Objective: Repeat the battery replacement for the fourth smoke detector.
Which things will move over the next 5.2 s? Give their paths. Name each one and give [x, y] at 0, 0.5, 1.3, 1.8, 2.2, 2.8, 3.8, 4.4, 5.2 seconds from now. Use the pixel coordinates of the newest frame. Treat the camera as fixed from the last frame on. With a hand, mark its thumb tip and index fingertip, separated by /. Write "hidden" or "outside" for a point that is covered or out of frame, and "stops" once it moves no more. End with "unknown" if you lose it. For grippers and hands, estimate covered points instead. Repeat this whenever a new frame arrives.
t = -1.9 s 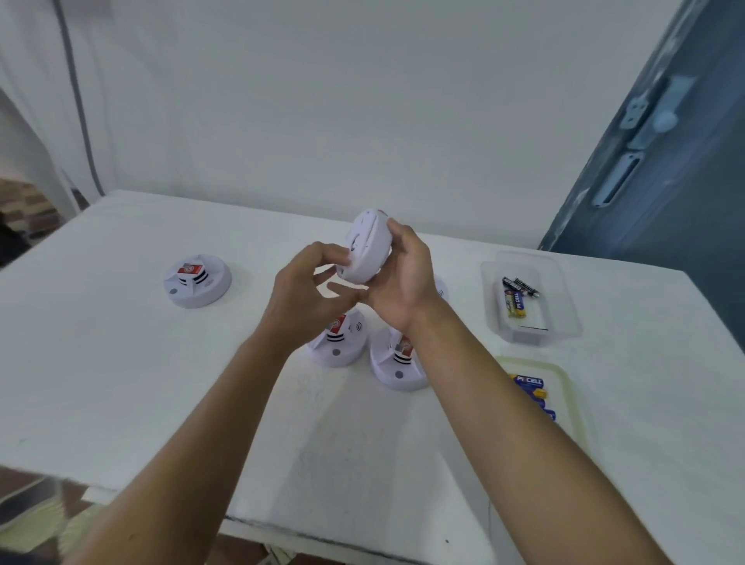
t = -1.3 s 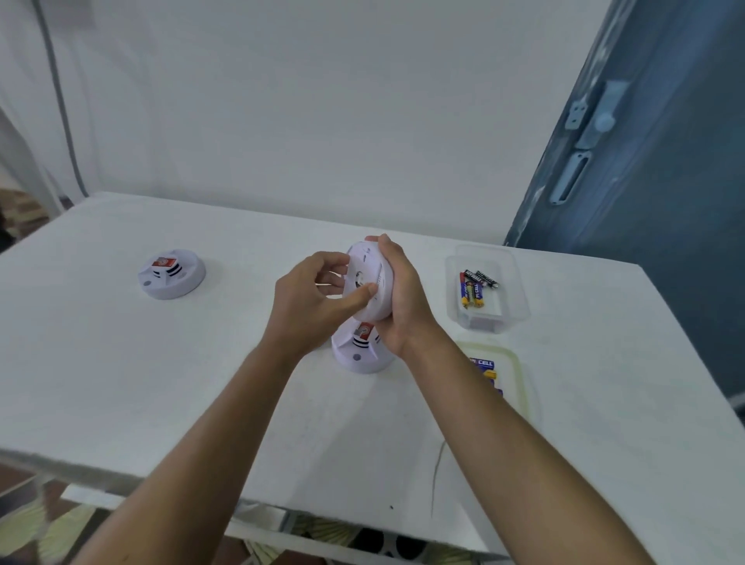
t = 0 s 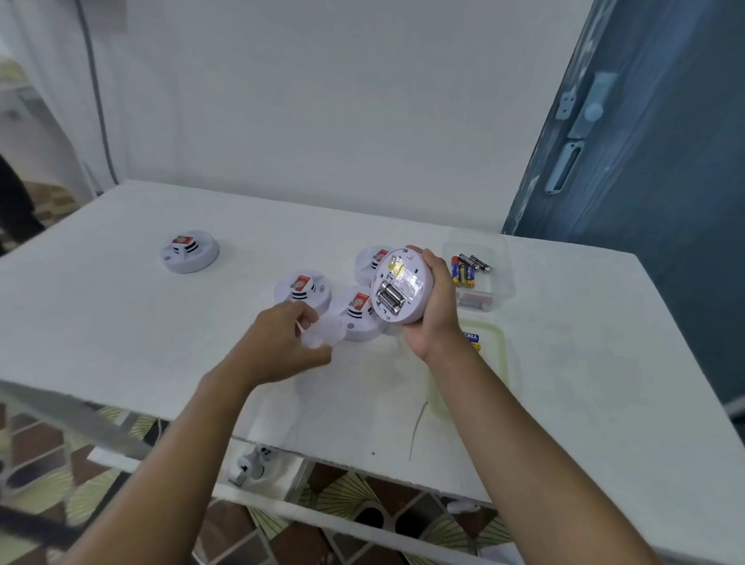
white round smoke detector: [403, 285] [402, 288] [463, 286] [493, 291] [502, 298] [505, 298] [502, 297] [516, 292] [543, 306]
white oblong mounting plate: [322, 333] [322, 351] [311, 358] stops
black AA battery: [393, 294] [392, 297] [449, 293] [481, 299] [490, 306] [494, 309] [492, 301] [501, 293] [471, 371]
black AA battery: [389, 302] [386, 305] [439, 301] [470, 304] [478, 311] [483, 315] [479, 306] [490, 300] [519, 317]
left hand: [329, 351]/[317, 327] [329, 365]/[318, 329] [452, 303]/[437, 280] [483, 310]/[467, 286] [497, 320]/[478, 294] [507, 318]/[475, 322] [502, 312]/[476, 292] [508, 307]/[486, 274] [469, 389]/[480, 379]
right hand: [420, 253]/[403, 255] [422, 259]/[397, 257] [486, 259]/[461, 249] [519, 264]/[490, 252] [527, 273]/[500, 260] [522, 270]/[500, 262] [525, 270]/[502, 260] [540, 268]/[518, 256] [576, 291]/[554, 273]

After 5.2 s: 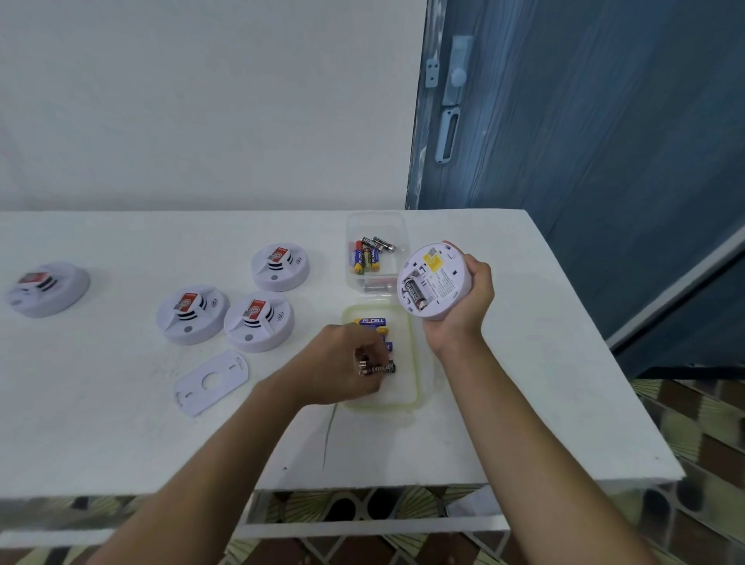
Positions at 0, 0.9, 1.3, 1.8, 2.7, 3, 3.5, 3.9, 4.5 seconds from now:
white round smoke detector: [434, 280] [411, 278] [425, 270] [407, 276] [425, 279] [435, 282] [429, 287] [425, 287] [449, 256]
black AA battery: [414, 295] [387, 277] [403, 284] [393, 292] [399, 303] [369, 354] [373, 353] [375, 347] [376, 339]
left hand: [375, 378]/[383, 366] [381, 288]/[389, 298] [412, 298]/[393, 311] [409, 305]/[381, 302] [387, 313]/[397, 283] [370, 365]/[388, 351] [378, 373]/[380, 366] [385, 343]/[386, 342] [374, 245]/[375, 248]
right hand: [461, 259]/[439, 245] [447, 269]/[434, 248] [467, 245]/[427, 235] [414, 244]/[396, 239] [443, 249]/[427, 246] [459, 255]/[442, 250] [451, 260]/[431, 254] [448, 261]/[428, 255] [474, 233]/[456, 232]

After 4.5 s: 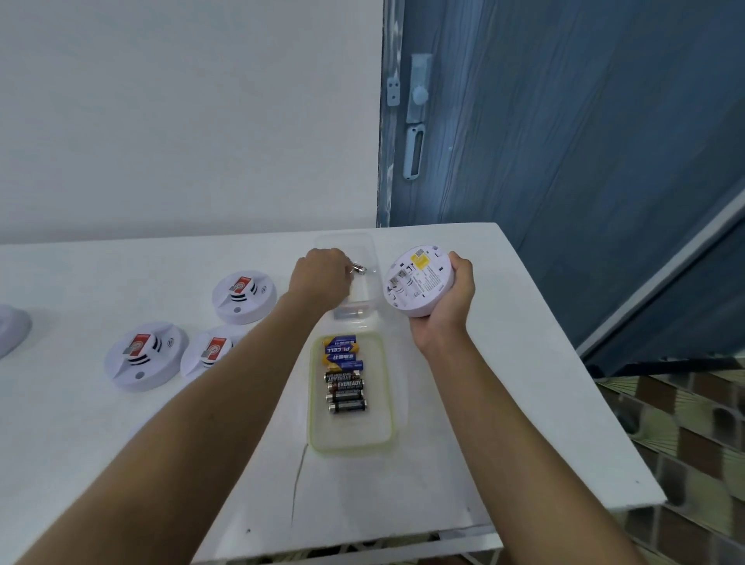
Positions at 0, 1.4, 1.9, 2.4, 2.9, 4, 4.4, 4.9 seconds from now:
white round smoke detector: [419, 280] [418, 279] [413, 284] [411, 292] [407, 290] [413, 276] [419, 269] [409, 271]
blue and yellow AA battery: hidden [382, 273] [391, 282] [396, 299] [393, 297] [398, 286] [405, 276] [397, 274]
left hand: [343, 269]/[345, 271] [395, 285]/[381, 270] [395, 277]/[380, 267] [402, 290]/[388, 286] [398, 293]/[390, 286] [397, 293]/[393, 283] [381, 267]/[388, 259] [412, 279]/[384, 254]
right hand: [443, 255]/[424, 255] [443, 257]/[411, 250] [436, 261]/[404, 253] [436, 269]/[404, 262] [429, 265]/[402, 258] [431, 250]/[406, 246] [441, 244]/[419, 245] [433, 247]/[404, 239]

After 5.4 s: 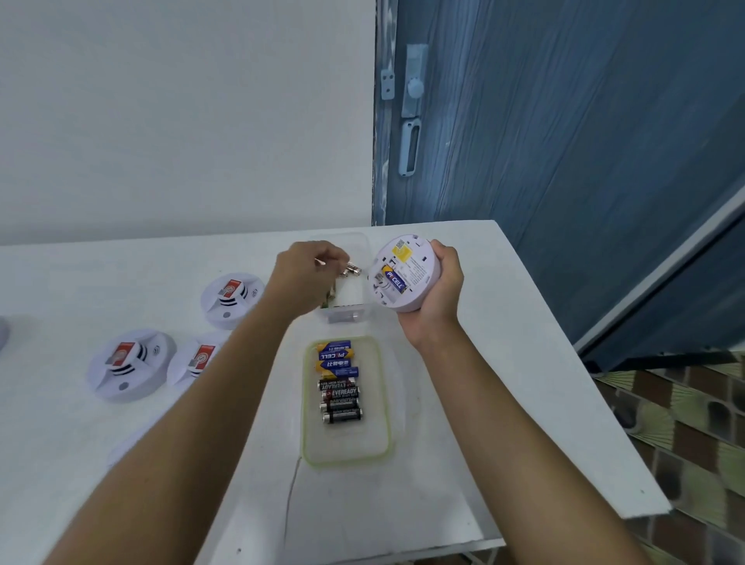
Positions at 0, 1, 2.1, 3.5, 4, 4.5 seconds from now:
white round smoke detector: [405, 273] [402, 268] [376, 279] [291, 312] [239, 335] [244, 338]
white oblong mounting plate: [130, 444] [130, 444] [130, 444] [130, 444] [146, 450] [119, 418]
blue and yellow AA battery: [393, 278] [392, 274] [362, 286] [276, 322] [224, 346] [231, 348]
blue and yellow AA battery: hidden hidden [352, 295] [278, 328] [231, 351] [237, 353]
left hand: [339, 260]/[346, 262] [323, 284]/[333, 280] [355, 310]/[358, 294] [231, 377]/[220, 382] [178, 458]/[161, 407] [147, 383]/[158, 387]
right hand: [425, 243]/[404, 244] [423, 238]/[402, 239] [397, 251]/[369, 251] [312, 278]/[285, 275] [257, 302]/[225, 296] [263, 304]/[232, 298]

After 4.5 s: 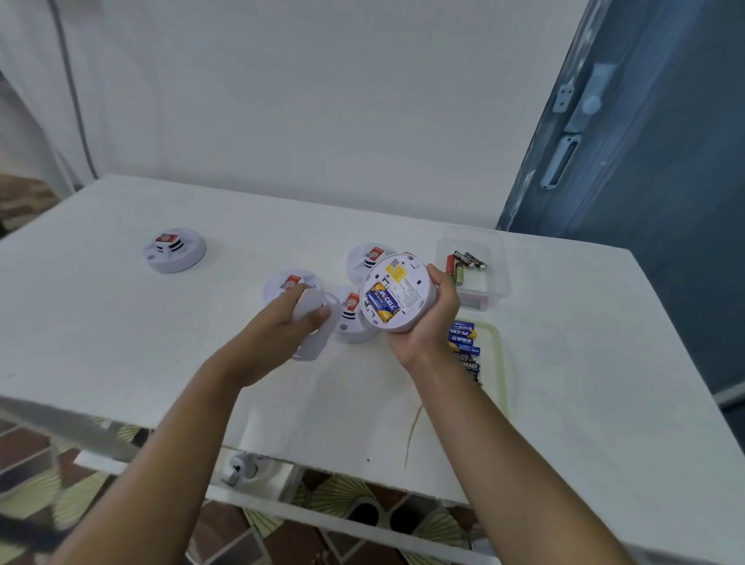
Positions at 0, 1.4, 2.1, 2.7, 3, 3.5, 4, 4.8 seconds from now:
white round smoke detector: [398, 292] [411, 285] [408, 282] [408, 291] [409, 293] [411, 287] [385, 279] [392, 271]
white oblong mounting plate: [314, 323] [405, 282] [401, 278] [403, 288] [403, 291] [410, 275] hidden hidden
left hand: [329, 305]/[330, 312] [428, 291]/[397, 247] [424, 285]/[391, 249] [417, 296]/[399, 251] [418, 307]/[398, 253] [405, 327]/[406, 279] [355, 255]/[367, 254] [385, 294]/[367, 243]
right hand: [423, 267]/[395, 257] [436, 255]/[402, 249] [430, 253]/[393, 245] [428, 263]/[388, 257] [430, 263]/[390, 257] [430, 267]/[397, 259] [419, 249]/[388, 257] [419, 256]/[414, 253]

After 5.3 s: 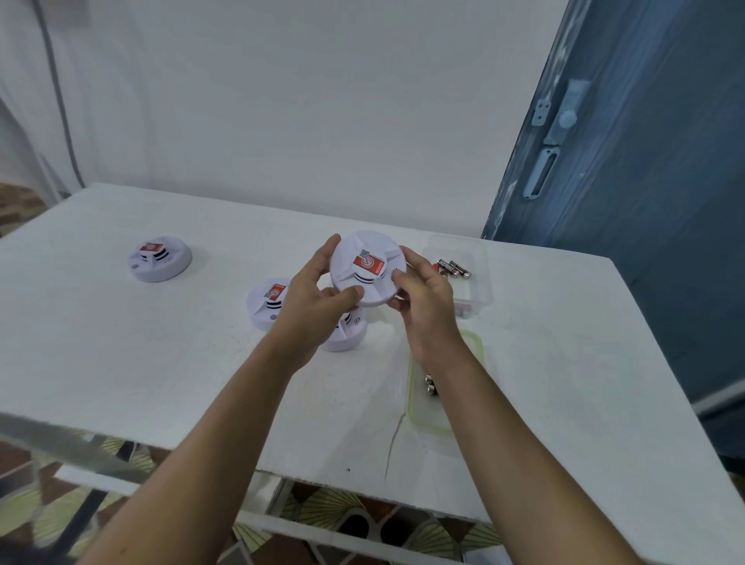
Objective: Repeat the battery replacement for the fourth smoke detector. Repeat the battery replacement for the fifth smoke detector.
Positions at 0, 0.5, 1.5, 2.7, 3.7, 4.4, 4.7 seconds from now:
white round smoke detector: [368, 268] [369, 268] [342, 266] [283, 257] stops
white round smoke detector: [160, 259] [160, 259] [160, 259] [160, 259] [155, 253] [153, 240] [160, 252]
left hand: [358, 290]/[338, 239] [359, 291]/[341, 240] [310, 261]/[313, 242] [275, 246]/[260, 245] [159, 263]/[147, 247] [147, 232]/[146, 228] [102, 226]/[160, 238]
right hand: [394, 276]/[391, 252] [395, 277]/[390, 252] [369, 275]/[368, 252] [288, 234]/[287, 248] [184, 285]/[203, 257] [187, 292]/[212, 265] [212, 243]/[217, 246]

